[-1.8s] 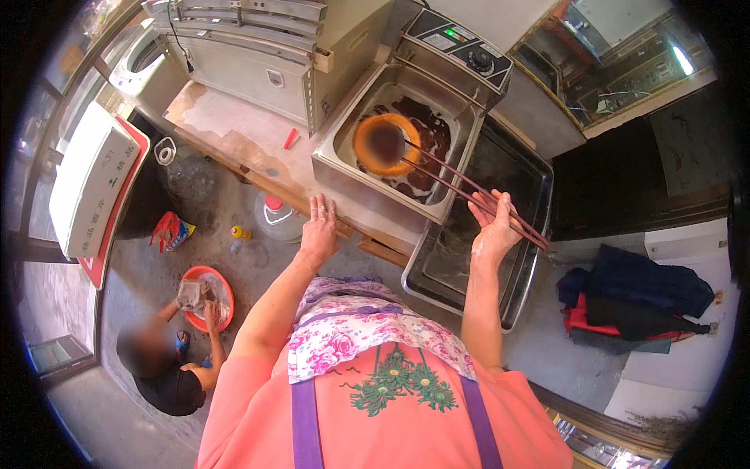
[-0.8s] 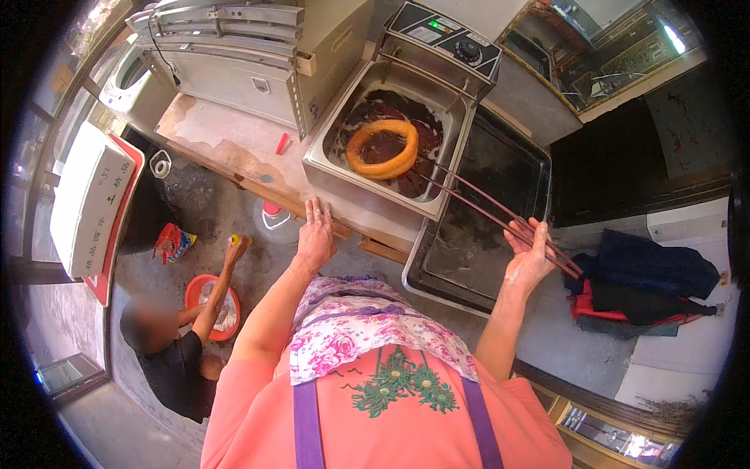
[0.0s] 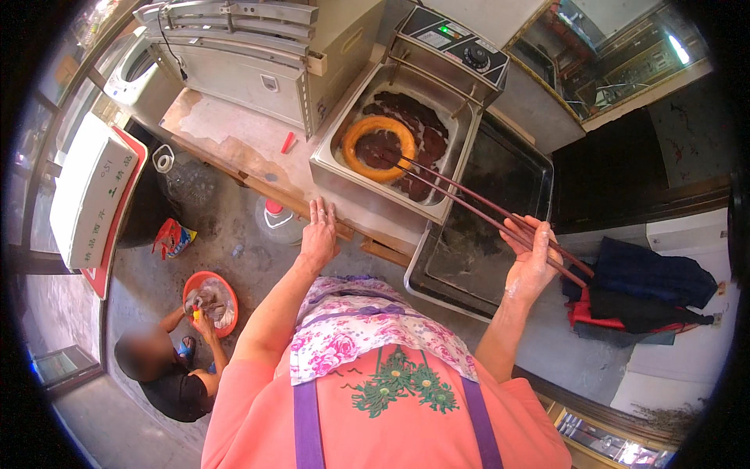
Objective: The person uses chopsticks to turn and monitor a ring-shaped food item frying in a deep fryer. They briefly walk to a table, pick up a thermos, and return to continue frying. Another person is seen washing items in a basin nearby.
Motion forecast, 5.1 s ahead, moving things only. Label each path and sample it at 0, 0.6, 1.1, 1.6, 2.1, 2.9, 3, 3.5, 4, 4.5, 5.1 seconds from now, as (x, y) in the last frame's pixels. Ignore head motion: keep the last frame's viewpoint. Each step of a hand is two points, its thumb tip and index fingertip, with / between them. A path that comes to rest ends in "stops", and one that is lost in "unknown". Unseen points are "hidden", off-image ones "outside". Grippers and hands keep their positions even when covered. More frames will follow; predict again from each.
pair of long brown chopsticks: (496, 215) (484, 208) (483, 211) (487, 228) (548, 213) (444, 268) (442, 267) (433, 264) stops
golden fried dough ring: (379, 148) (386, 151) (389, 153) (394, 160) stops
right hand: (547, 225)/(529, 218) (539, 222)/(522, 214) (537, 224)/(519, 215) (529, 228)/(511, 221) (585, 253)/(571, 239) (439, 276)/(440, 267) (439, 276)/(437, 268) (442, 274)/(437, 266) (449, 269)/(439, 259) (456, 249)/(453, 239) (450, 260)/(449, 251)

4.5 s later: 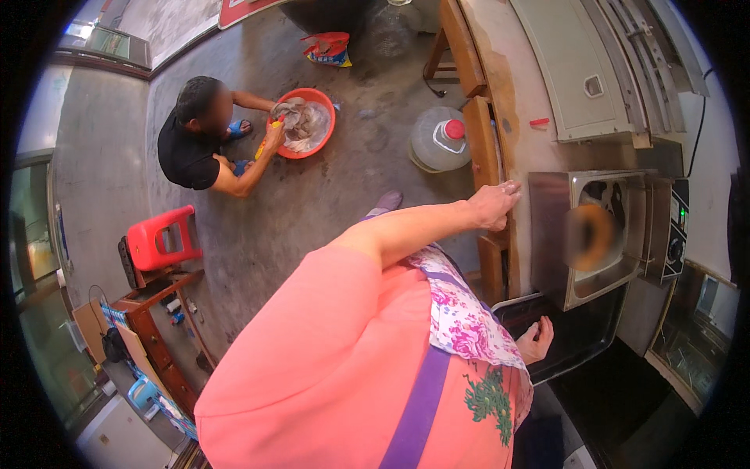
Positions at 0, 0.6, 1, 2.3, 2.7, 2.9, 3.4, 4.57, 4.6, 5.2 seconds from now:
pair of long brown chopsticks: (518, 319) (518, 319) (518, 319) (518, 319) (518, 319) (518, 319) (543, 341) (605, 364) (605, 364) (590, 355)
left hand: (501, 213)/(518, 193) (373, 190)/(375, 182) (369, 193)/(368, 186) (372, 207)/(374, 202) (373, 206)/(375, 202) (374, 205)/(377, 201) (372, 196)/(376, 191) (379, 175)/(377, 176) (379, 174)/(378, 175) (393, 180)/(397, 177)
right hand: (538, 326)/(544, 318) (530, 327)/(536, 322) (530, 335)/(533, 331) (517, 328)/(523, 310) (516, 326)/(519, 311) (516, 326)/(519, 314) (539, 332)/(545, 333) (596, 376)/(600, 363) (595, 377)/(599, 364) (582, 370)/(585, 361)

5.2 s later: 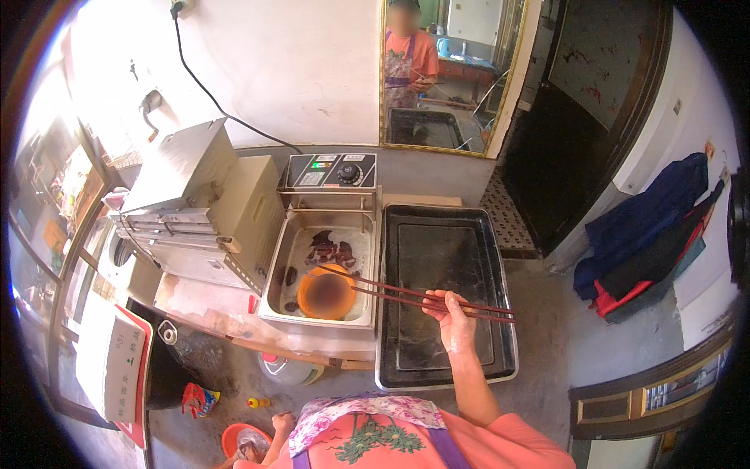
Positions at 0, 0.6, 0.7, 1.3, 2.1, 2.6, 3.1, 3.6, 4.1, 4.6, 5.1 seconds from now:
pair of long brown chopsticks: (420, 298) (407, 296) (407, 297) (412, 308) (411, 311) (419, 306) (419, 303) (421, 310) (420, 310) (421, 315) (415, 311)
left hand: (291, 416)/(291, 412) (285, 404)/(287, 408) (275, 398)/(279, 404) unknown
right hand: (451, 294)/(439, 292) (449, 290)/(437, 289) (448, 290)/(436, 289) (447, 298)/(435, 299) (448, 302)/(436, 304) (444, 302)/(432, 300) (444, 299)/(434, 296) (449, 305)/(438, 304) (442, 304)/(433, 305) stops

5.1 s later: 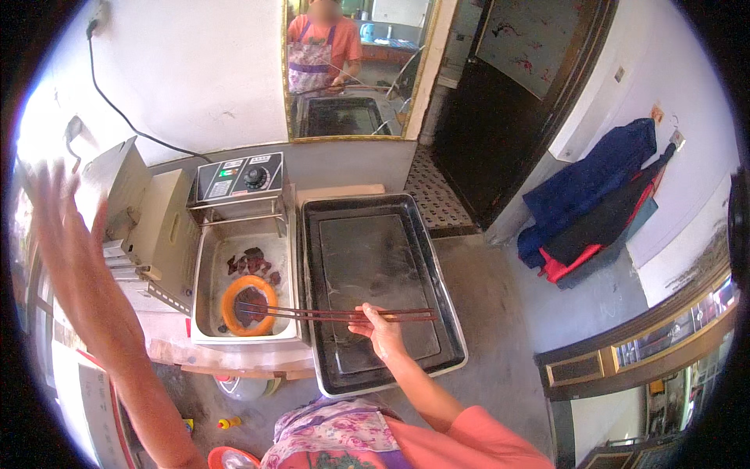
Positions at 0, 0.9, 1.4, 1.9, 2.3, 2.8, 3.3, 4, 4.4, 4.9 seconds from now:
pair of long brown chopsticks: (340, 314) (330, 315) (327, 315) (320, 310) (319, 297) (303, 290) (341, 296) (338, 287) (299, 308) (297, 318)
golden fried dough ring: (250, 306) (250, 306) (250, 306) (250, 306) (250, 306) (244, 306) (242, 304) (220, 313) stops
right hand: (367, 306)/(361, 307) (362, 313)/(356, 314) (354, 305)/(349, 308) (360, 295)/(356, 297) (339, 278)/(339, 277) (315, 272)/(315, 273) (362, 282)/(360, 284) (366, 269)/(365, 268) (310, 300)/(310, 294) (303, 313)/(300, 308)

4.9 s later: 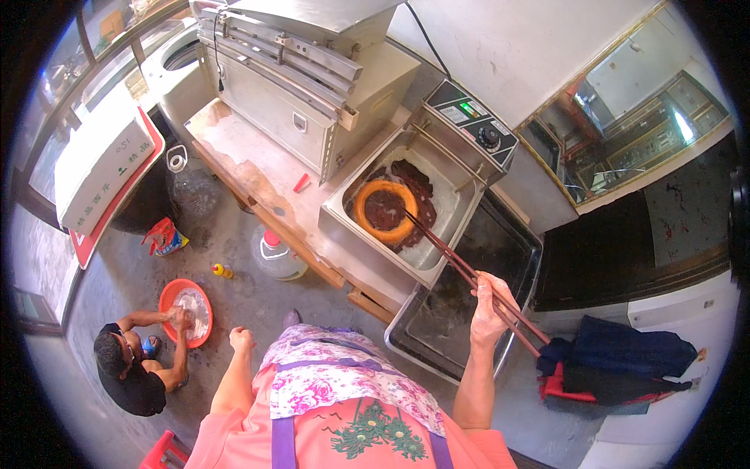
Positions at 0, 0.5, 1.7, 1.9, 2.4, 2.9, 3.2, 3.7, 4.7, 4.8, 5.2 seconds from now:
golden fried dough ring: (386, 211) (390, 218) (399, 226) (402, 227) (401, 226) stops
right hand: (485, 280)/(484, 275) (488, 290)/(486, 283) (499, 281)/(496, 277) (496, 279)/(494, 274) (496, 277)/(494, 273) (499, 277)/(496, 273) (506, 281)/(502, 277) stops

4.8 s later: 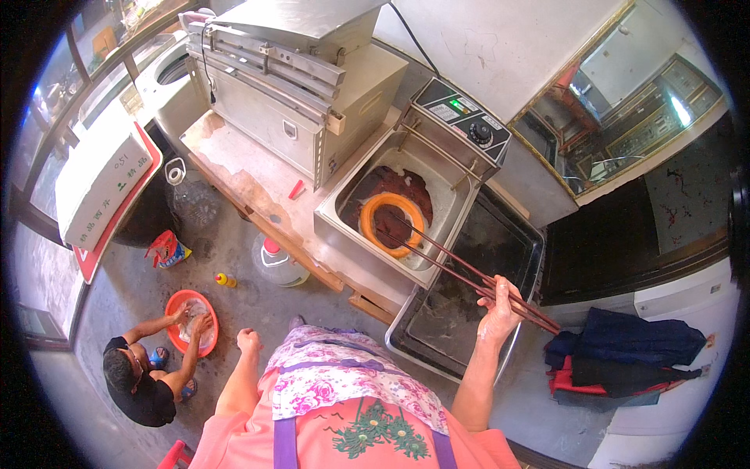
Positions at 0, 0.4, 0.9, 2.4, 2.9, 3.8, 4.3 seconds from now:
pair of long brown chopsticks: (473, 277) (472, 276) (469, 271) (466, 259) (461, 259) (460, 252) (459, 250)
right hand: (503, 280)/(500, 276) (502, 279)/(499, 276) (498, 274)/(496, 271) (484, 252)/(481, 251) (472, 249)/(470, 248) (473, 245)/(471, 243) (483, 252)/(478, 250)

